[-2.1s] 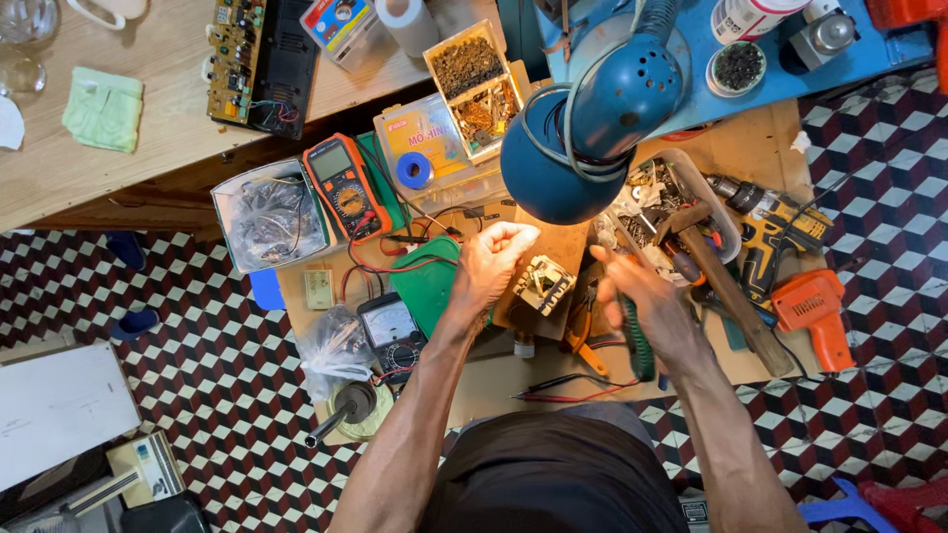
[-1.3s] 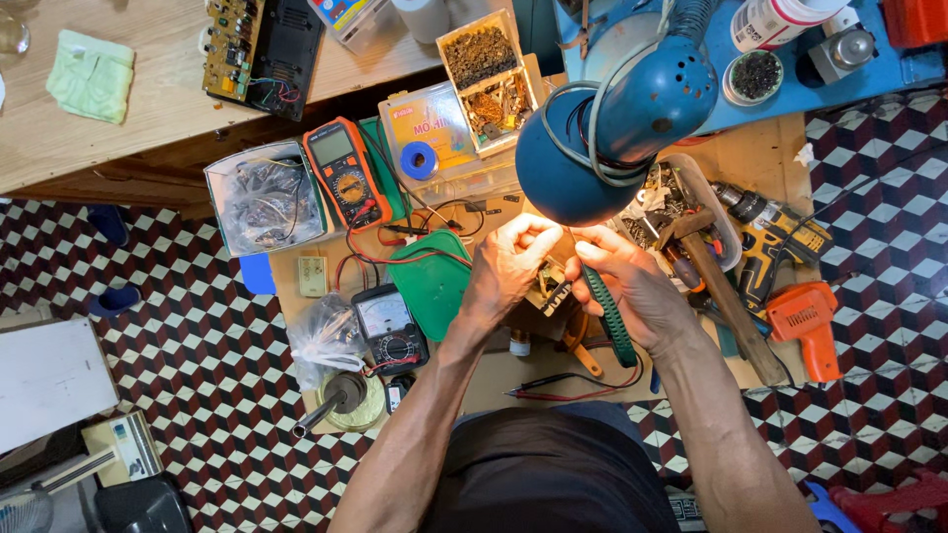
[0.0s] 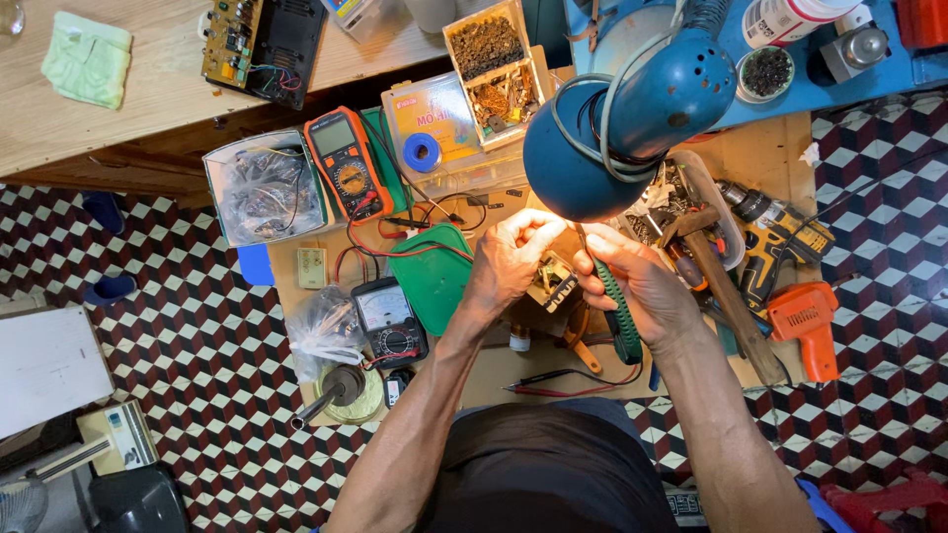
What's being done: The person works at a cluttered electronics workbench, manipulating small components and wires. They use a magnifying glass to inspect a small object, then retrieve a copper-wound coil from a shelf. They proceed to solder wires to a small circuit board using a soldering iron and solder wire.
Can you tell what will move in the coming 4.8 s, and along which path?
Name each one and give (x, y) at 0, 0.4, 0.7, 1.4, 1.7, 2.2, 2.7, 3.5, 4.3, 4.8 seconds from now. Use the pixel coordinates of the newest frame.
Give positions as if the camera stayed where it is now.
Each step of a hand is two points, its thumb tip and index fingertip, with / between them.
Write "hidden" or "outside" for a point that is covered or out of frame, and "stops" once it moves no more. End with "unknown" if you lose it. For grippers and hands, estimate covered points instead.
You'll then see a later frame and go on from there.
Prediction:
right hand: (598, 241)/(580, 237) (598, 245)/(579, 233) (597, 246)/(577, 233) (602, 245)/(584, 236) (593, 255)/(574, 230) (588, 258)/(570, 230) (599, 250)/(572, 233) stops

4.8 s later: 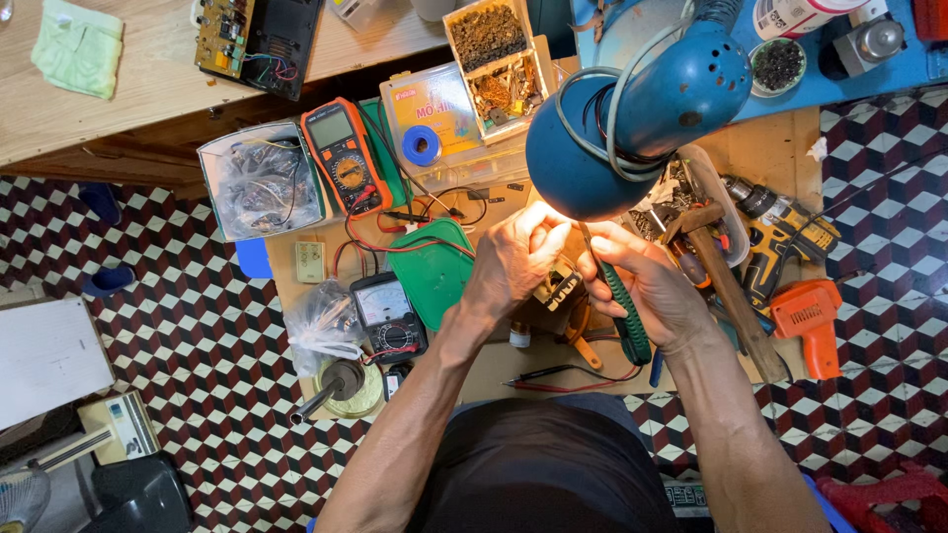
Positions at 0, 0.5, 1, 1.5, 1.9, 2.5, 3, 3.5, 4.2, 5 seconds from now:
right hand: (603, 246)/(576, 224) (600, 242)/(577, 227) (596, 247)/(574, 226) (590, 248)/(569, 221) (596, 241)/(581, 235) (593, 243)/(575, 228) (599, 240)/(588, 250) (601, 242)/(580, 238) (601, 243)/(577, 226) (596, 250)/(570, 221)

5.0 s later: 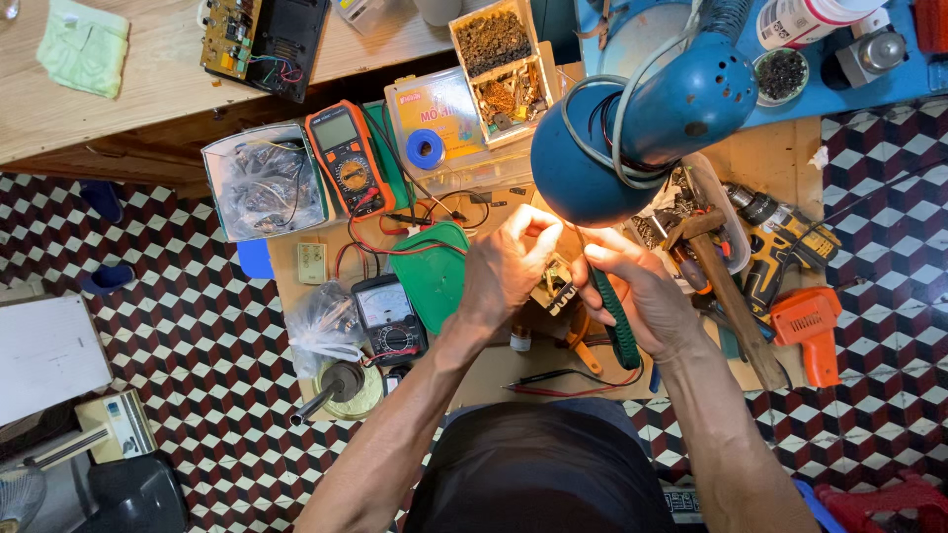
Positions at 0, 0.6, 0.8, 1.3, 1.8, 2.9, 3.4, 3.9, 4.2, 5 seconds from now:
left hand: (553, 231)/(547, 228) (567, 244)/(556, 233) (565, 247)/(557, 232) (562, 248)/(561, 229) (561, 249)/(561, 229) (566, 226)/(561, 227) (564, 237)/(549, 214) (561, 222)/(570, 234) (562, 224)/(570, 234) (559, 234)/(553, 223)
right hand: (599, 255)/(573, 227) (588, 255)/(571, 228) (596, 253)/(578, 232) (597, 254)/(579, 231) (597, 249)/(582, 237) (613, 249)/(594, 242) (605, 252)/(583, 222) (601, 250)/(579, 230) (601, 252)/(578, 223) (604, 251)/(584, 243)

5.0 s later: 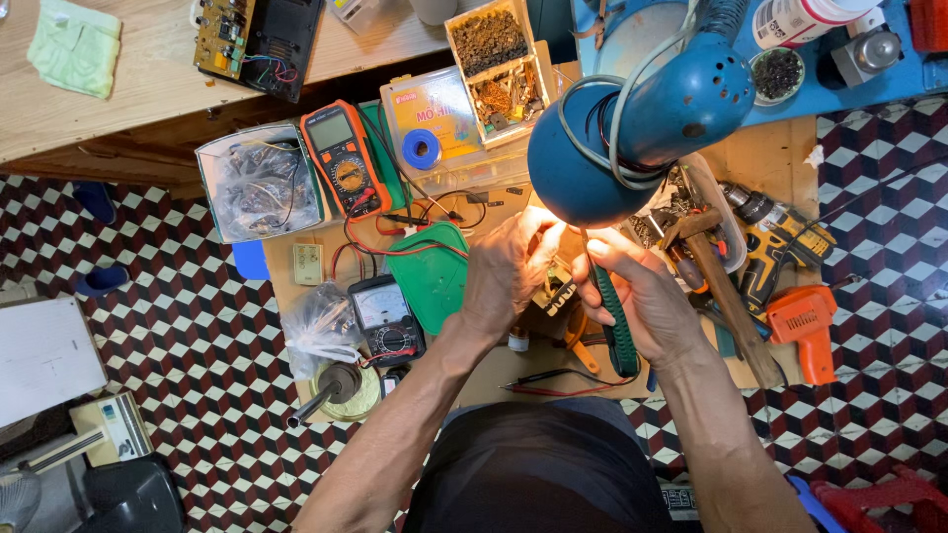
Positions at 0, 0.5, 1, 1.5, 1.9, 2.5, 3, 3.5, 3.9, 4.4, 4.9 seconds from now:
green-handled utility knife: (613, 317) (608, 319) (607, 319) (607, 322) (609, 325) (635, 320) (609, 330) (645, 340) (656, 331) (705, 320) (705, 320)
orange soldering gun: (801, 317) (801, 317) (801, 317) (801, 317) (801, 317) (801, 317) (801, 317) (801, 317) (801, 317) (777, 305) (782, 295)
left hand: (557, 234)/(550, 223) (545, 251)/(549, 230) (547, 256)/(550, 242) (544, 257)/(553, 241) (552, 262)/(547, 250) (542, 266)/(543, 249) (542, 268)/(545, 247) (515, 241)/(511, 226) (526, 237)/(519, 223) (490, 252)/(477, 246) (521, 281)/(512, 269)
right hand: (602, 250)/(582, 243) (581, 255)/(568, 260) (585, 258)/(568, 243) (593, 259)/(571, 231) (599, 253)/(577, 248) (626, 246)/(608, 249) (592, 261)/(563, 250) (653, 281)/(638, 257) (692, 346)/(690, 331) (775, 336)/(822, 314) (781, 326)/(823, 303)

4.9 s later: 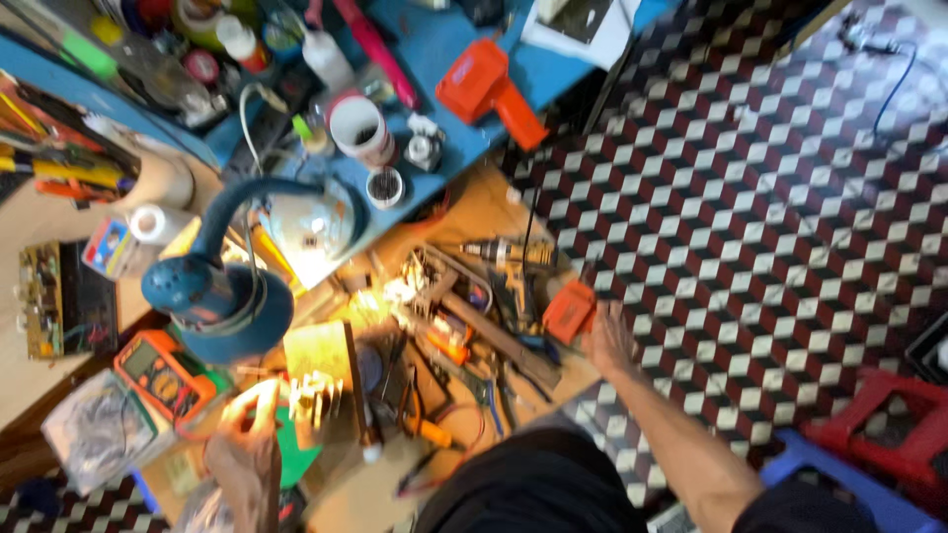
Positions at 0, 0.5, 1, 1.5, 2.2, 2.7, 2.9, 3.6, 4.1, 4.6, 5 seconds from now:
orange soldering gun: (570, 312) (586, 282) (603, 223) (591, 265) (573, 293) (584, 280) (584, 282) (595, 292) stops
left hand: (272, 401)/(270, 394) (283, 362)/(281, 354) (289, 355)/(286, 349) (288, 370)/(287, 366) (286, 365)/(284, 360) (270, 353)/(270, 350) (269, 343)/(269, 341) (274, 358)/(271, 352) (273, 362)/(272, 355) (253, 391)/(253, 381) (225, 401)/(224, 398)
right hand: (582, 338)/(597, 306) (597, 303)/(618, 278) (602, 253)/(628, 226) (597, 289)/(623, 264) (586, 316)/(600, 288) (593, 304)/(613, 276) (587, 306)/(610, 278) (575, 288)/(584, 272) (446, 375)/(445, 335) (411, 414)/(407, 384) (413, 434)/(420, 414)

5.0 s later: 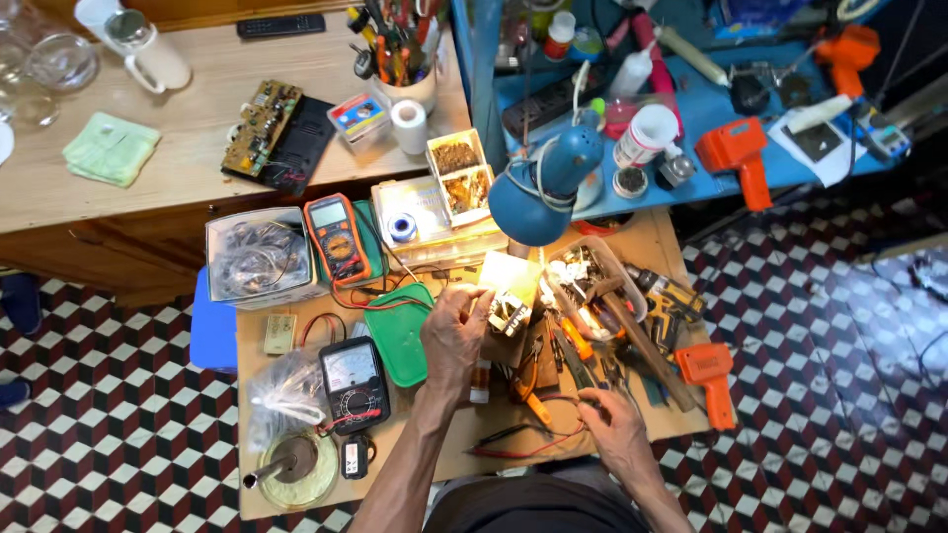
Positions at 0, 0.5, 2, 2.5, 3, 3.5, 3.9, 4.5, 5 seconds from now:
small thin wire piece: hidden hidden hidden (536, 250) (538, 250) (538, 252) (474, 259) (512, 305) (571, 355)
left hand: (491, 296)/(482, 295) (458, 262)/(460, 258) (526, 249)/(521, 246) (528, 255)/(531, 243) (532, 254)/(531, 242) (535, 254)/(533, 246) (467, 258)/(461, 258) (511, 286)/(505, 278) (501, 403)/(475, 381)
right hand: (581, 406)/(583, 393) (629, 345)/(616, 340) (559, 261)/(552, 251) (547, 257)/(543, 254) (545, 257)/(540, 254) (544, 253)/(539, 253) (653, 268)/(638, 275) (504, 320)/(491, 305) (590, 354)/(579, 348)

